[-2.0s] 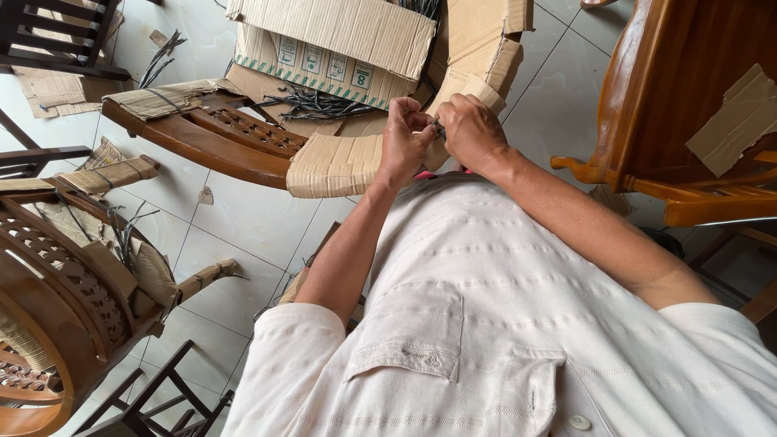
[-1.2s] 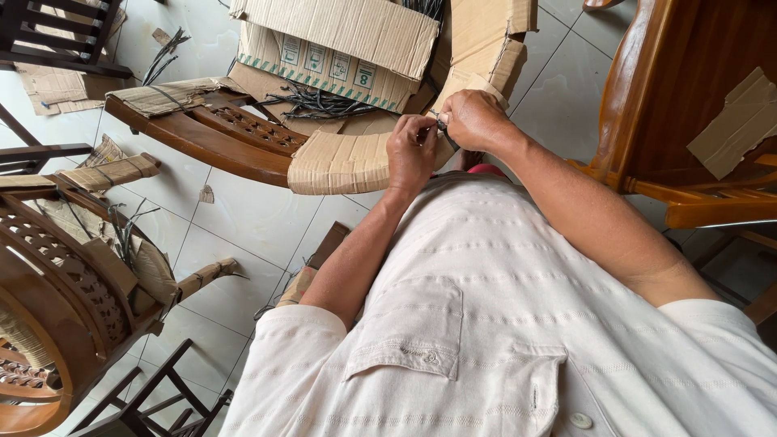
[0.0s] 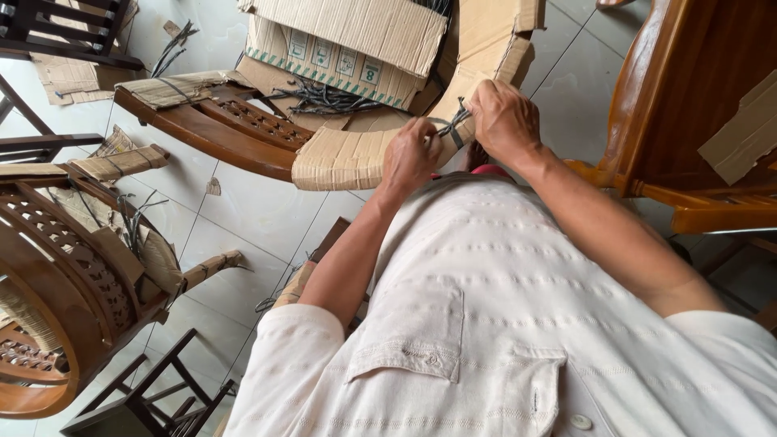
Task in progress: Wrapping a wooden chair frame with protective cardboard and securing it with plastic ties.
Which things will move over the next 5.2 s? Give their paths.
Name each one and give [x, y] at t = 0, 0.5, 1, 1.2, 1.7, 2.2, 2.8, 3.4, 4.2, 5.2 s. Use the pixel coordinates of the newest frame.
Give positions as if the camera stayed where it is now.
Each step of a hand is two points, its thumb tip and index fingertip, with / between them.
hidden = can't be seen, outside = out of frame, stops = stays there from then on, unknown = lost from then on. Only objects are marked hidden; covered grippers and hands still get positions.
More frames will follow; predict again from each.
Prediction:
pale corrugated cardboard sheet with green print: [347, 32] [347, 32] [347, 32] [347, 32] [347, 32] [328, 26] [328, 20] [216, 26] [225, 148] [240, 128]
left hand: [434, 136]/[434, 139] [365, 165]/[351, 158] [352, 178]/[333, 168] [356, 187]/[336, 170] [327, 158]/[319, 161] [315, 143]/[307, 142] [312, 137]/[304, 138] [305, 153]/[301, 138] [240, 193]/[241, 187] [143, 88]/[63, 81]
right hand: [469, 99]/[482, 111] [491, 116]/[490, 86] [375, 192]/[364, 155] [378, 190]/[374, 164] [367, 198]/[370, 169] [379, 81]/[376, 25] outside [286, 61]/[272, 36] [269, 186]/[260, 140] [306, 179]/[287, 159]

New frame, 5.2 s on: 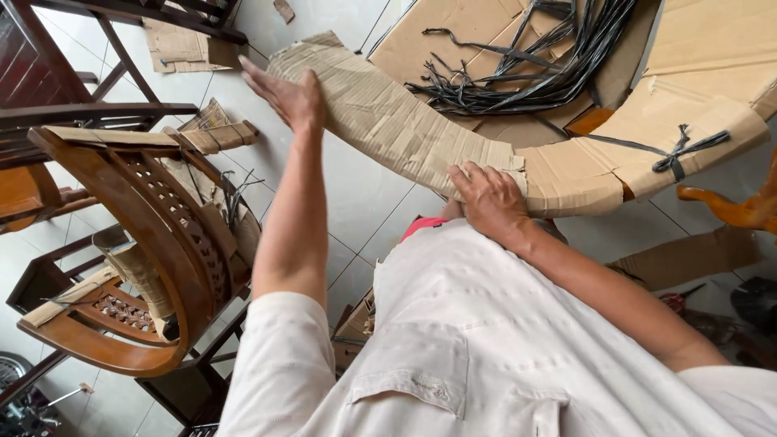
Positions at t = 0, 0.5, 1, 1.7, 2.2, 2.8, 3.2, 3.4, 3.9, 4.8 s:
pale corrugated cardboard sheet with green print: [391, 125] [414, 133] [406, 130] [459, 135] [481, 120] [488, 90] outside stops
long folded brown cardboard strip: [719, 36] [719, 36] [719, 36] [719, 36] [719, 36] [719, 36] [719, 36] [719, 36] [719, 36] outside
left hand: [305, 73]/[237, 61] [313, 72]/[297, 75] [328, 90]/[271, 67] [409, 153]/[366, 128] [458, 168]/[415, 172] [452, 159]/[408, 169] outside outside outside outside
right hand: [470, 192]/[452, 167] [460, 212]/[461, 168] [463, 199]/[469, 178] [530, 202]/[526, 163] outside outside outside outside outside outside

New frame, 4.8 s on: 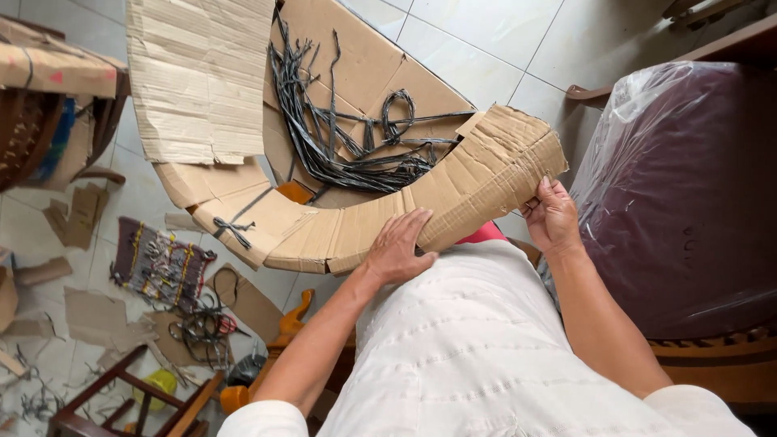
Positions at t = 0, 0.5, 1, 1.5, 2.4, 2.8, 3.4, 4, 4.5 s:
black plastic tie: hidden hidden hidden hidden [417, 143] [410, 149] [379, 167] [350, 126] [438, 196]
long folded brown cardboard strip: [467, 185] [452, 184] [455, 176] [447, 179] [443, 184] [433, 188] [449, 185] [441, 187] [468, 181]
left hand: [437, 261]/[432, 212] [451, 234]/[450, 199] [481, 211]/[472, 181] [473, 200]/[469, 180] [474, 190]/[468, 181] [467, 190]/[462, 179] [481, 198]/[475, 182] [500, 209]/[481, 175] [369, 165]/[386, 168]
right hand: [543, 178]/[541, 185] [499, 151]/[495, 122] [492, 155]/[501, 159] [487, 155]/[493, 160] [427, 150]/[425, 153] [413, 166]/[417, 162] [390, 172]/[381, 177] [371, 134]/[373, 148] [495, 209]/[498, 220]

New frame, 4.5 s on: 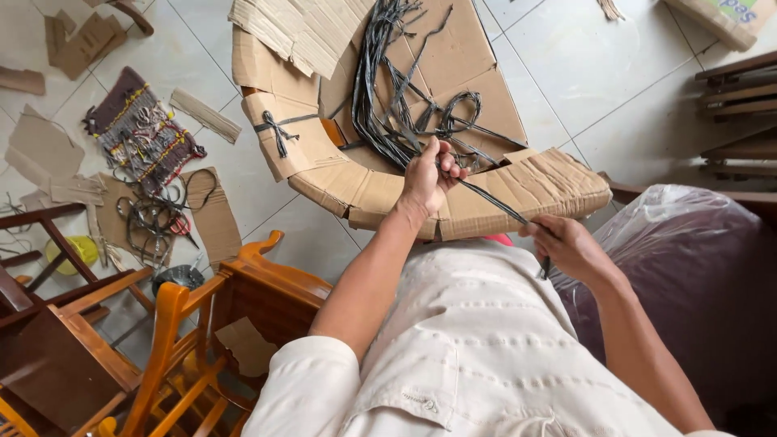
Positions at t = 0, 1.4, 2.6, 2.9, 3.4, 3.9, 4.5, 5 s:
black plastic tie: [483, 194] [472, 210] [481, 193] [507, 196] [513, 213] [508, 215] [476, 226] [477, 224]
long folded brown cardboard strip: [498, 200] [498, 200] [498, 200] [510, 191] [503, 188] [505, 202] [515, 205] [524, 203]
left hand: [434, 137]/[448, 147] [435, 132]/[449, 152] [491, 159]/[459, 154] [519, 197]/[507, 184] [534, 178]/[503, 178] [530, 162]/[500, 169] [529, 163]/[496, 177] [528, 162]/[496, 175]
right hand: [530, 229]/[526, 241] [543, 270]/[535, 275] [501, 243]/[487, 247] [512, 230]/[499, 237] [518, 236]/[513, 257] [550, 233]/[542, 261] [520, 252]/[508, 254] [533, 192]/[532, 171]

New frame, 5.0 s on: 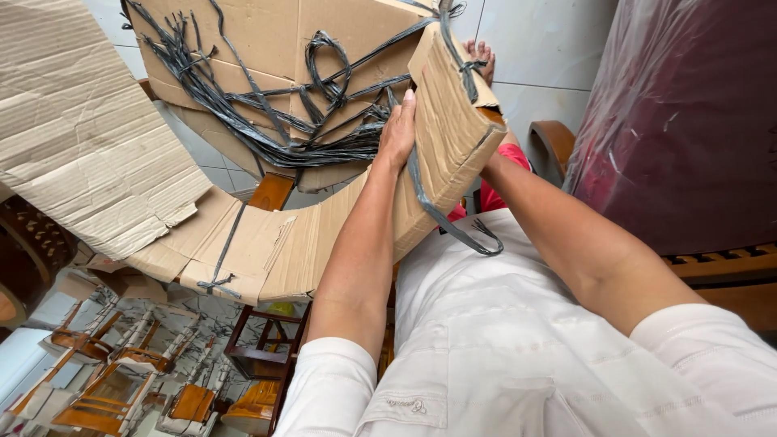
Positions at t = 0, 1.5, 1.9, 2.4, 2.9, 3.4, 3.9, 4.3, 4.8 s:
black plastic tie: [422, 197] [464, 194] [402, 156] [475, 205] [459, 196] [445, 201] [444, 199] [436, 194] [437, 206]
long folded brown cardboard strip: [431, 164] outside stops
left hand: [408, 90]/[409, 105] [454, 205]/[456, 198] [379, 170]/[396, 160] [470, 200]/[481, 188] [463, 201]/[461, 203] [441, 166]/[441, 180] [435, 167]/[422, 138] [445, 223]/[435, 213] [431, 220]/[429, 222]
right hand: [451, 105]/[434, 71] [493, 212]/[490, 216] [549, 189]/[541, 191] [480, 225]/[483, 231] [465, 214]/[469, 193] [448, 224]/[436, 217] [448, 211]/[437, 206] [452, 194]/[444, 185] [455, 204]/[450, 199]

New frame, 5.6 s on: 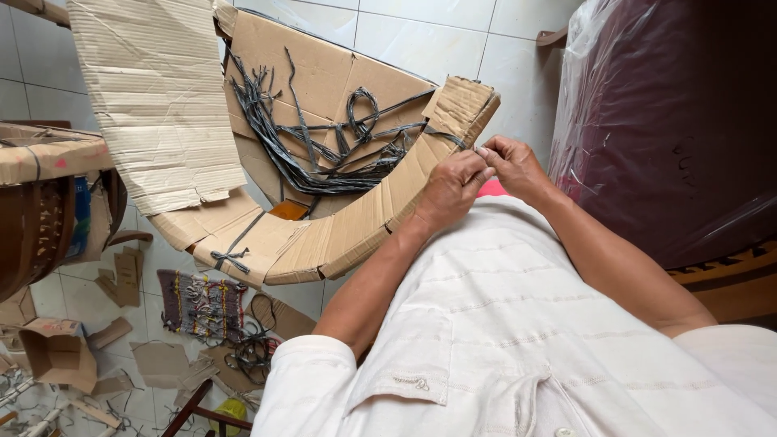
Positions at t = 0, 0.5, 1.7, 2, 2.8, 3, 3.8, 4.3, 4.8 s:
black plastic tie: [456, 141] [458, 145] [477, 148] [474, 146] [466, 139] [473, 152] [470, 140] stops
left hand: [492, 168]/[484, 181] [436, 144]/[444, 160] [470, 137]/[478, 132] [479, 150]/[484, 143] [471, 137]/[467, 132] [469, 146]/[466, 136] [467, 144]/[473, 133] [461, 138]/[467, 135] [464, 142]/[457, 145]
right hand: [480, 147]/[478, 157] [487, 150]/[484, 161] [500, 144]/[497, 156] [485, 133]/[490, 144] [488, 151]/[488, 166] [485, 165]/[483, 175] [491, 134]/[480, 128] [470, 140]/[460, 134] [478, 146]/[475, 139]

